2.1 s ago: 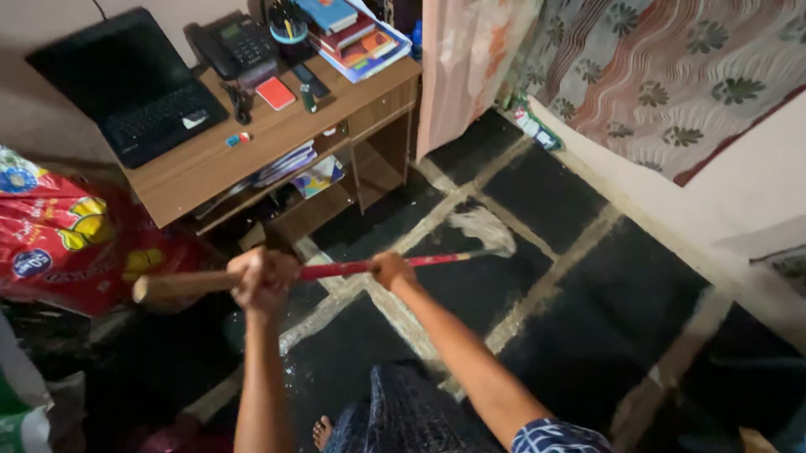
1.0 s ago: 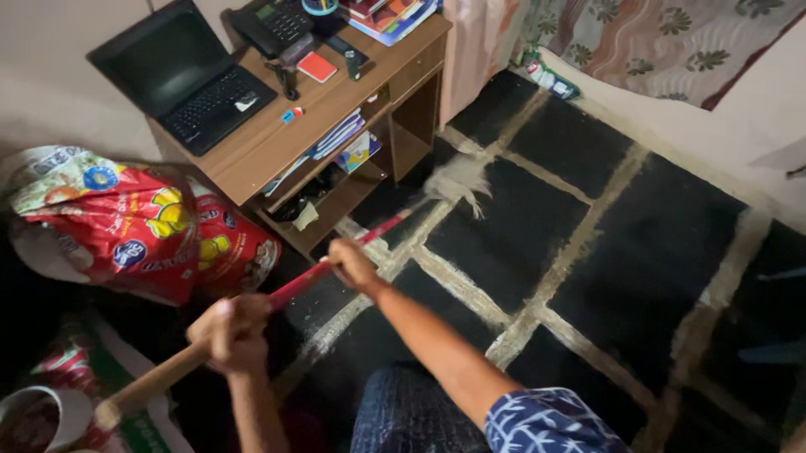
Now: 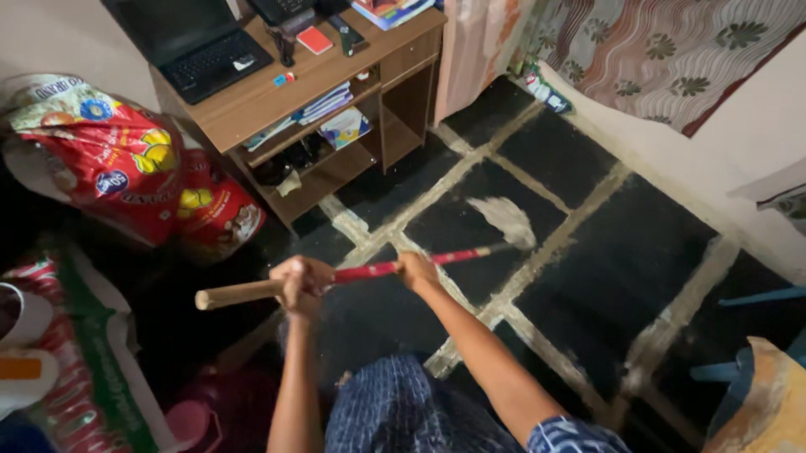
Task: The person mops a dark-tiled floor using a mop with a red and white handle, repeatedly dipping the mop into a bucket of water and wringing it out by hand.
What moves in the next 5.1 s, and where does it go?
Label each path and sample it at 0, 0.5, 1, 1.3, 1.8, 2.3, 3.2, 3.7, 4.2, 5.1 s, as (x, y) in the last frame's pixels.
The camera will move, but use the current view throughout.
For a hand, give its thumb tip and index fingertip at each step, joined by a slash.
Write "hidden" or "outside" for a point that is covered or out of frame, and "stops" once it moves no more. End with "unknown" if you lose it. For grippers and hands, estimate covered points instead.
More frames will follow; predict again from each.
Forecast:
string mop with red handle: (390, 268) (387, 266) (261, 249) (254, 262) (261, 295) (223, 403) (299, 314) (305, 367) outside outside
left hand: (296, 265)/(309, 285) (301, 234)/(300, 261) (185, 276)/(198, 294) (144, 290)/(163, 316) (166, 353)/(184, 381) outside (218, 394)/(239, 407) outside outside outside
right hand: (395, 266)/(402, 267) (406, 266)/(406, 261) (276, 237)/(288, 243) (272, 253)/(283, 255) (264, 276)/(277, 278) (235, 402)/(234, 392) (310, 306)/(310, 301) (314, 346)/(322, 343) outside outside

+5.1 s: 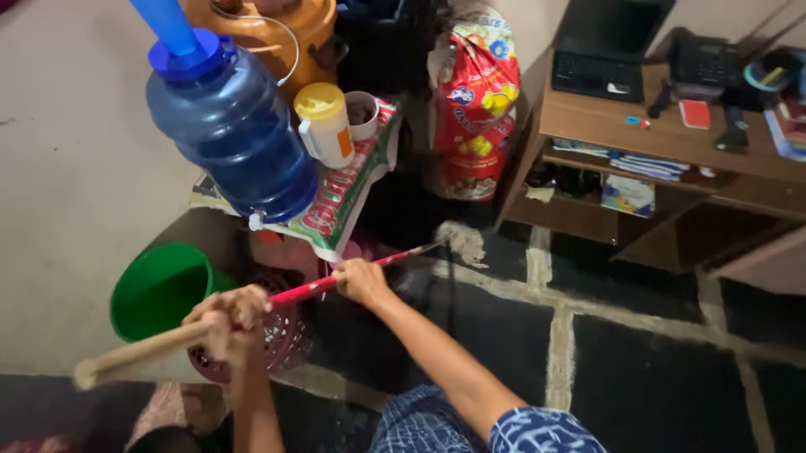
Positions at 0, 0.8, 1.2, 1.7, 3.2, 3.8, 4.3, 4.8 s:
string mop with red handle: (329, 283) (355, 234) (350, 229) (394, 210) outside outside outside outside
left hand: (210, 316)/(218, 302) (336, 230)/(334, 258) (279, 185)/(285, 225) (409, 211)/(396, 227) outside outside outside outside
right hand: (336, 274)/(341, 277) (349, 235)/(355, 237) (355, 244)/(349, 244) (383, 209)/(390, 206) (402, 420)/(406, 417) outside outside outside

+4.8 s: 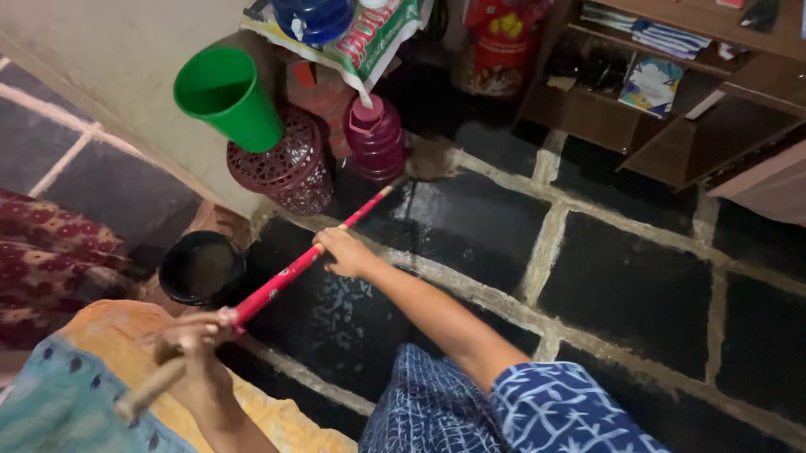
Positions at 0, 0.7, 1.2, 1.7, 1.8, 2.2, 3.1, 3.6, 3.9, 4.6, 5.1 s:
string mop with red handle: (314, 253) (399, 287) (594, 293) (551, 302) (490, 295) (299, 310) (429, 310) (629, 341) (642, 359) (309, 328) (225, 342)
left hand: (207, 335)/(216, 340) (263, 335)/(284, 343) (550, 281)/(551, 297) (500, 298)/(490, 319) (423, 316)/(425, 328) (158, 412)/(182, 402) (285, 313)/(296, 323) (610, 315)/(606, 336) (608, 326)/(590, 346) (159, 437)/(181, 449) outside
right hand: (325, 267)/(318, 246) (390, 286)/(395, 282) (579, 285)/(581, 281) (537, 277)/(546, 291) (478, 268)/(488, 280) (287, 307)/(301, 301) (419, 303)/(429, 302) (603, 335)/(608, 333) (614, 347)/(626, 341) (311, 316)/(314, 300) (240, 341)/(246, 330)

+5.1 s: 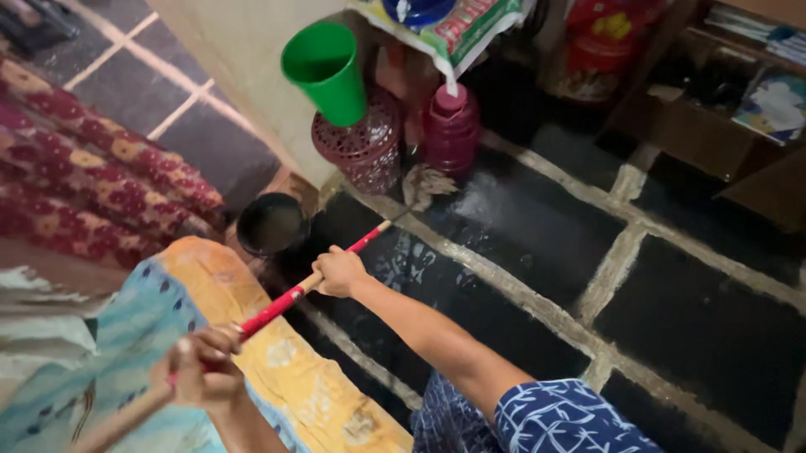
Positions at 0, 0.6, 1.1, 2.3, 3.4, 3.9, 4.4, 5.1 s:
string mop with red handle: (310, 282) (354, 202) (356, 161) (355, 268) (304, 295) (453, 313) (497, 326) (373, 331)
left hand: (188, 346)/(212, 362) (321, 204)/(326, 211) (331, 152)/(339, 175) (218, 247)/(229, 277) (117, 342)/(159, 357) (322, 258)/(335, 286) (356, 271)/(379, 300) (296, 423)/(313, 419)
right hand: (315, 289)/(321, 280) (355, 199)/(363, 201) (352, 171)/(360, 171) (368, 257)/(376, 269) (318, 292)/(317, 291) (457, 318)/(461, 311) (497, 329)/(504, 324) (362, 322)/(368, 310)

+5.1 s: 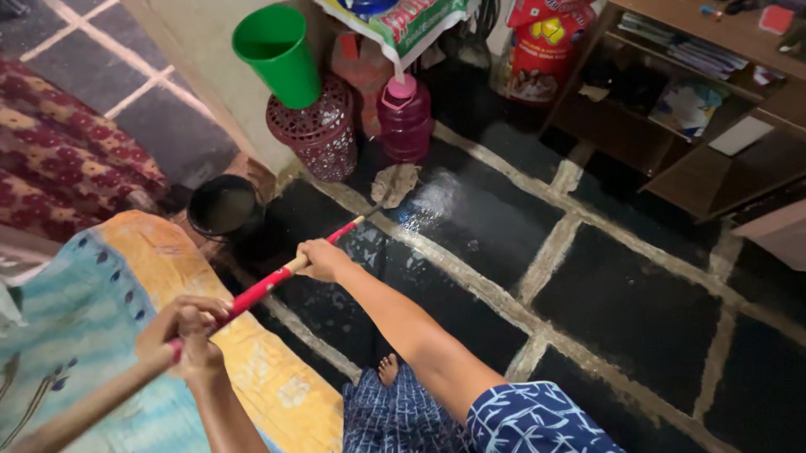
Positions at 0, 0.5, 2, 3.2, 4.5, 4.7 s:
string mop with red handle: (295, 266) (326, 260) (26, 144) (24, 105) (191, 270) (204, 288)
left hand: (190, 306)/(216, 317) (142, 228)/(161, 243) outside outside (212, 214)/(209, 222) (220, 231)/(221, 233)
right hand: (295, 272)/(302, 261) (332, 266)/(335, 261) (21, 171)/(12, 148) (114, 153)/(125, 150) (155, 180)/(158, 184) (221, 176)/(222, 176)

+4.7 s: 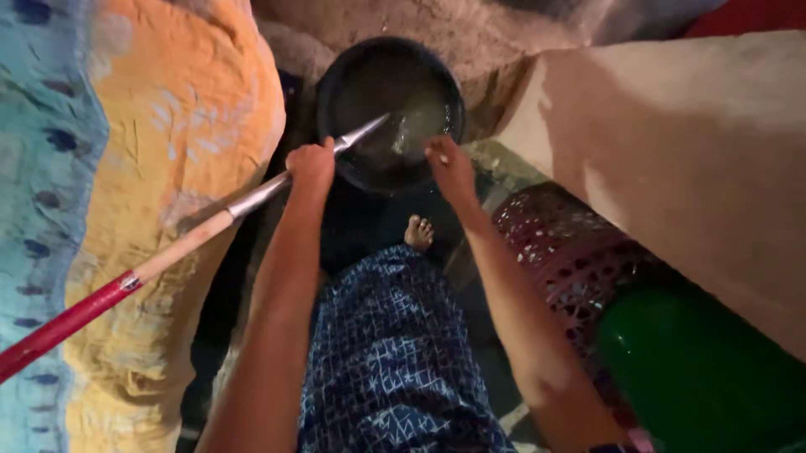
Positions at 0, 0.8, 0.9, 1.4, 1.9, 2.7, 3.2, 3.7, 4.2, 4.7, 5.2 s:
string mop with red handle: (186, 244) (220, 325) (238, 312) (222, 342) (232, 359) (301, 374) (343, 439) (356, 406) (350, 405) outside (396, 449)
left hand: (325, 152)/(325, 146) (333, 183)/(334, 161) (338, 173)/(345, 154) (334, 195)/(335, 172) (334, 220)/(334, 192) (284, 373)/(279, 306) (366, 215)/(421, 203) (361, 208)/(375, 176) (347, 236)/(364, 214) (395, 441)/(387, 348) (462, 398)/(412, 279)
right hand: (426, 151)/(430, 145) (433, 158)/(434, 157) (432, 162)/(434, 160) (433, 159)/(442, 150) (424, 177)/(429, 171) (394, 211)/(380, 225) (374, 372)/(342, 390) (426, 361)/(412, 364) (404, 231)/(345, 216) (402, 180)/(404, 150) (381, 194)/(356, 150)

